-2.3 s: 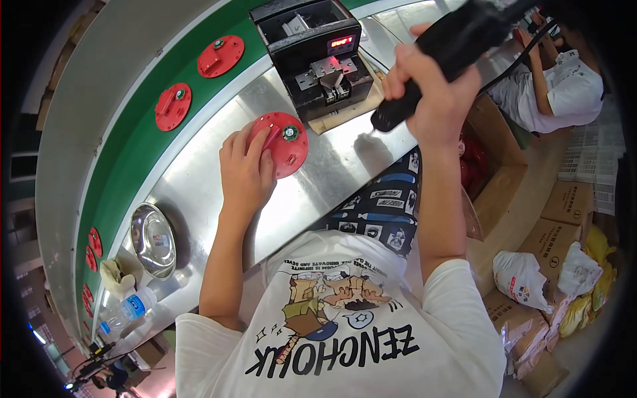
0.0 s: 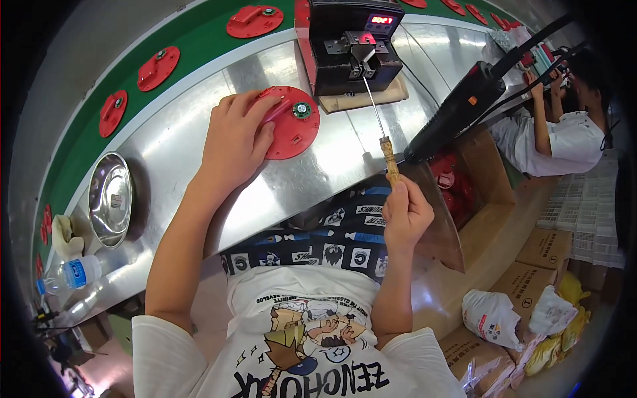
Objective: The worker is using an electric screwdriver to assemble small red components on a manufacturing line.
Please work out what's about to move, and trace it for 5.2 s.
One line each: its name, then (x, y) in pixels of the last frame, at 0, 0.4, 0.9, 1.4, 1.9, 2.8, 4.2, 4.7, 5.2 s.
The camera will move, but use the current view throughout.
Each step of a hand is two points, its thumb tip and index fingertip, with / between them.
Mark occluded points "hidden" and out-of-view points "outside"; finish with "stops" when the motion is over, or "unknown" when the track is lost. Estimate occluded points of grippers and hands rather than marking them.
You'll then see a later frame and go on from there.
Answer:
black electric screwdriver: (458, 111) (458, 111) (458, 111) (458, 111) (458, 111) (458, 111) (458, 111) (470, 137) (476, 160)
wooden-handled screwdriver: (387, 151) (381, 139) (378, 132) (377, 140) (378, 148) (507, 210) (439, 101) stops
left hand: (268, 125)/(276, 97) (268, 126)/(277, 97) (266, 127)/(275, 97) (265, 126)/(275, 96) (265, 129)/(275, 99) (300, 136)/(314, 115) (312, 85)/(327, 77) (300, 57)/(308, 31) (302, 144)/(307, 113)
right hand: (398, 183)/(390, 175) (392, 172)/(378, 165) (392, 164)/(367, 163) (391, 172)/(367, 168) (390, 180)/(366, 177) (479, 227)/(479, 208) (456, 130)/(466, 124) (437, 128)/(457, 95) (430, 131)/(463, 108)

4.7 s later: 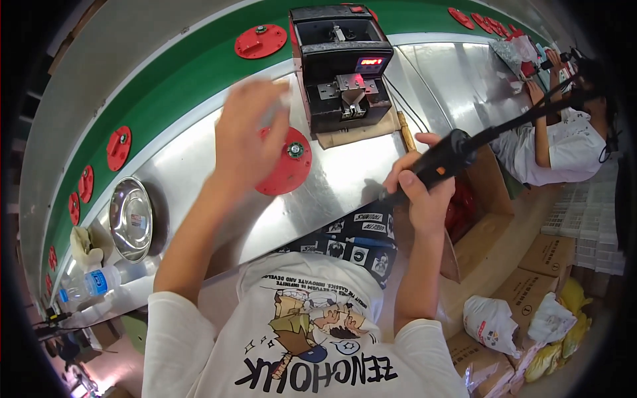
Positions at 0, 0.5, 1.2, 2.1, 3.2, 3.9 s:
black electric screwdriver: (433, 167) (431, 183) (376, 55) (307, 118) (434, 43) (325, 86)
left hand: (287, 115)/(293, 92) (292, 183)/(295, 157) (288, 185)/(289, 158) (289, 183)/(289, 154) (297, 180)/(294, 154) (297, 182)/(295, 155)
right hand: (400, 169)/(421, 135) (396, 171)/(424, 148) (387, 43)/(373, 8) (331, 91)/(311, 59) (413, 23)/outside (298, 86)/(310, 48)

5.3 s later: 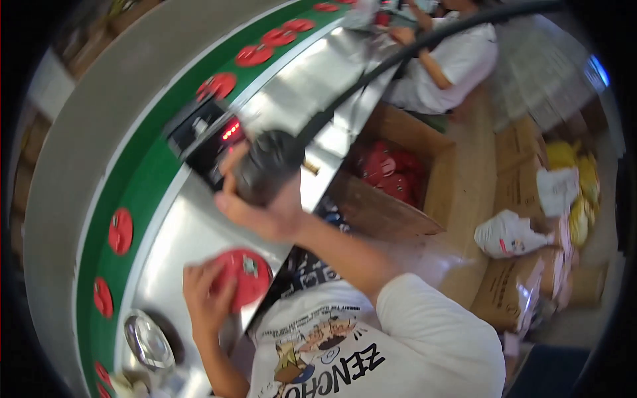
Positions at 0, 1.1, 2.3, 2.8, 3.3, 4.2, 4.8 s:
black electric screwdriver: (264, 167) (304, 161) (238, 115) (251, 101) (236, 92) (223, 159) (229, 179)
red disc with circuit board: (120, 231) (113, 245) (203, 230) (194, 229) (196, 225) (189, 232) (181, 241)
left hand: (231, 279)/(221, 261) (111, 241)/(102, 228) (244, 241)/(242, 212) (247, 243)/(243, 214) (242, 245)/(239, 216) (244, 242)/(240, 215) (244, 240)/(239, 216)
right hand: (222, 202)/(226, 175) (290, 167)/(286, 141) (221, 147)/(212, 123) (233, 98)/(227, 58) (220, 96)/(212, 70) (220, 171)/(201, 138) (216, 202)/(208, 174)

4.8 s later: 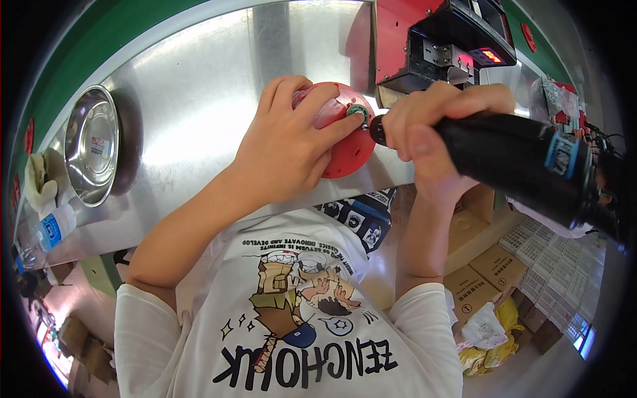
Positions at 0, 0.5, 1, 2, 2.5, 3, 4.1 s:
black electric screwdriver: (488, 151) (568, 165) (567, 100) (479, 87) (439, 33) (504, 304) (533, 236)
red disc with circuit board: (330, 130) (337, 131) (334, 131) (331, 130) (337, 134) (437, 219) hidden
left hand: (324, 145)/(353, 121) (325, 145)/(359, 120) (320, 146)/(356, 119) (330, 144)/(356, 120) (321, 140)/(357, 117) (425, 235)/(450, 207) outside
right hand: (412, 119)/(459, 89) (583, 160)/(606, 136) (546, 75)/(565, 55) (409, 71)/(449, 35) (368, 60)/(393, 31) (506, 291)/(525, 288) (522, 215)/(550, 200)

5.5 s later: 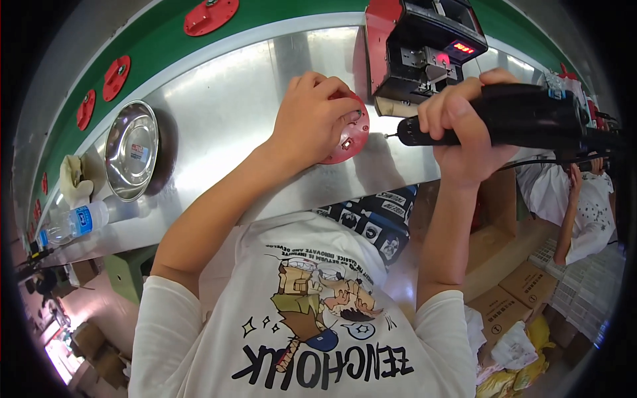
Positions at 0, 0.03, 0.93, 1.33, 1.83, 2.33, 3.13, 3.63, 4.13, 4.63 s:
black electric screwdriver: (493, 117) (491, 116) (434, 80) (406, 57) (471, 69) (521, 49) (424, 45) (398, 38) (580, 146) (537, 341)
red disc with circuit board: (336, 127) (337, 128) (323, 125) (326, 129) (337, 135) (334, 126) (320, 121) (325, 126) (346, 150) (538, 210)
left hand: (344, 116)/(355, 107) (343, 117)/(355, 109) (341, 115)/(357, 112) (343, 113)/(348, 107) (343, 115)/(351, 108) (342, 120)/(350, 112) (349, 121)/(347, 106) (349, 119)/(349, 103) (326, 137)/(331, 99) (511, 237)/(532, 201)
right hand: (456, 99)/(485, 67) (452, 97)/(480, 66) (396, 74)/(418, 36) (349, 81)/(358, 51) (401, 68)/(428, 25) (486, 39)/(501, 17) (375, 45)/(389, 16) (337, 65)/(350, 38) (503, 95)/(546, 72) (546, 339)/(555, 341)

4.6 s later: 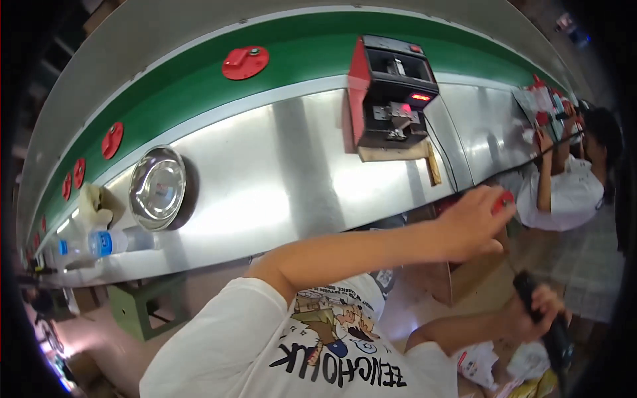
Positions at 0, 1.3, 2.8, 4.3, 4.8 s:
black electric screwdriver: (543, 318) (540, 298) (430, 107) (470, 88) (457, 113)
red disc with circuit board: (245, 63) (245, 63) (326, 167) stops
left hand: (490, 238)/(500, 202) (398, 384)/outside (320, 171)/(335, 152) (324, 174)/(337, 154) (325, 176)/(337, 155)
right hand: (552, 313)/(562, 311) (522, 277)/(530, 273) (395, 107)/(408, 83) (452, 69)/(461, 50) (433, 97)/(447, 68)

